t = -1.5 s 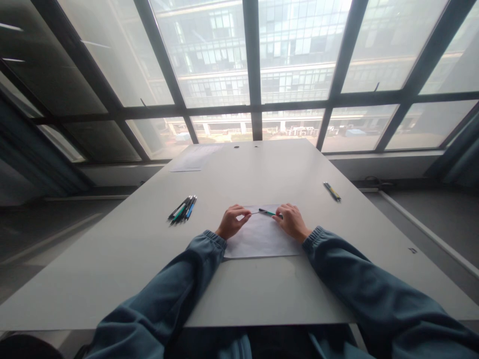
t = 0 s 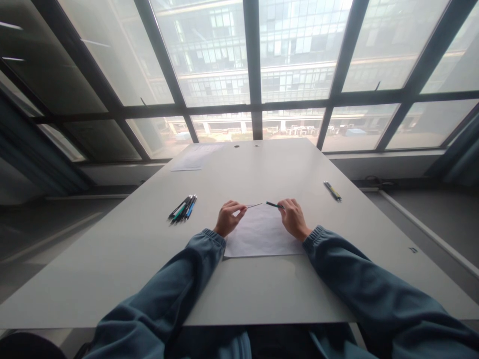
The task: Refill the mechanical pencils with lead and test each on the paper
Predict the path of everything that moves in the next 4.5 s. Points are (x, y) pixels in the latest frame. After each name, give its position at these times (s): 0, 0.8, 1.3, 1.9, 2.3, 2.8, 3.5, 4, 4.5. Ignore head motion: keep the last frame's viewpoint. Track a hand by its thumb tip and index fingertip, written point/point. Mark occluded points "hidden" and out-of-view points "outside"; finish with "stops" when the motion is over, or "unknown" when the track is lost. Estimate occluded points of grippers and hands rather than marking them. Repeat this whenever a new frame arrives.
green and black mechanical pencil: (278, 205) (272, 209) (268, 213) (267, 213) stops
left hand: (246, 209)/(247, 211) (250, 212)/(251, 214) (253, 215)/(255, 216) (255, 216)/(253, 211) (256, 217)/(252, 214) stops
right hand: (280, 208)/(277, 208) (275, 211)/(272, 211) (272, 214)/(269, 214) (271, 215)/(267, 215) (270, 216)/(267, 216) (269, 218)/(266, 218) (271, 216)/(265, 215) (269, 218)/(269, 220) (267, 221)/(266, 215)

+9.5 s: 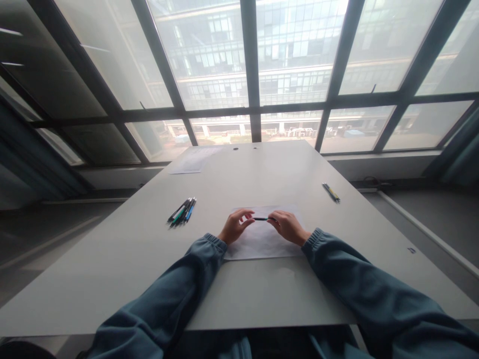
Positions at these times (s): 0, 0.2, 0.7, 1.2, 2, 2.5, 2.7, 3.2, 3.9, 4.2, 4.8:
green and black mechanical pencil: (266, 219) (266, 219) (266, 220) (266, 220) (266, 220) (266, 220) (265, 217) (263, 212) (282, 214) stops
left hand: (255, 220)/(255, 214) (254, 218)/(254, 220) (255, 219)/(253, 223) (255, 221)/(255, 221) (255, 220)/(254, 226) (255, 220)/(254, 224) (254, 218)/(254, 218) (250, 214)/(249, 218) (249, 216)/(252, 216) (244, 216)/(248, 214) (249, 221)/(252, 216)
right hand: (268, 221)/(269, 222) (268, 221)/(270, 222) (268, 221)/(270, 221) (268, 220)/(270, 223) (268, 221)/(269, 222) (267, 221)/(270, 224) (268, 219)/(268, 217) (275, 210)/(271, 208) (288, 197)/(285, 207) (296, 195)/(291, 210) (296, 194)/(292, 207)

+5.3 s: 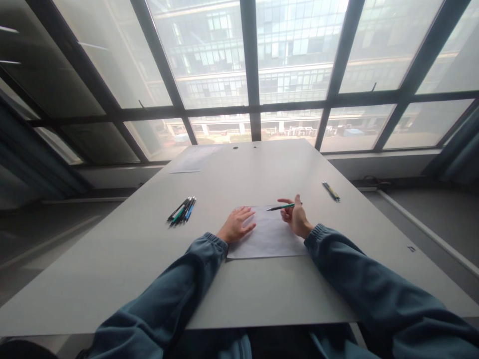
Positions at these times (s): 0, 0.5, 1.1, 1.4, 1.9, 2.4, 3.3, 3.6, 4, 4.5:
right hand: (294, 194)/(280, 200) (279, 201)/(276, 206) (270, 208)/(273, 213) (269, 208)/(273, 213) (269, 208)/(272, 213) (273, 202)/(276, 206) (275, 204)/(291, 188) (275, 204)/(291, 188) (277, 202)/(288, 188) (276, 202)/(285, 189)

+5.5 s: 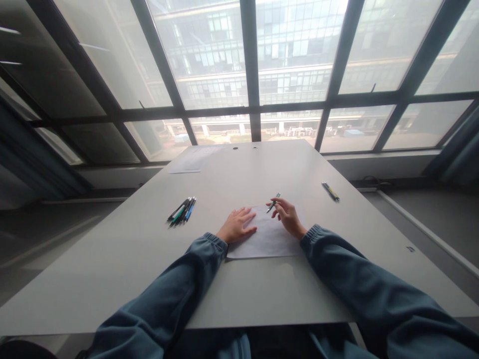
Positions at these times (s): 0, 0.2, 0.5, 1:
green and black mechanical pencil: (273, 203) (276, 204) (286, 193) (345, 171)
right hand: (274, 205)/(271, 201) (273, 205)/(273, 202) (285, 195)/(281, 194) (345, 177)/(342, 175)

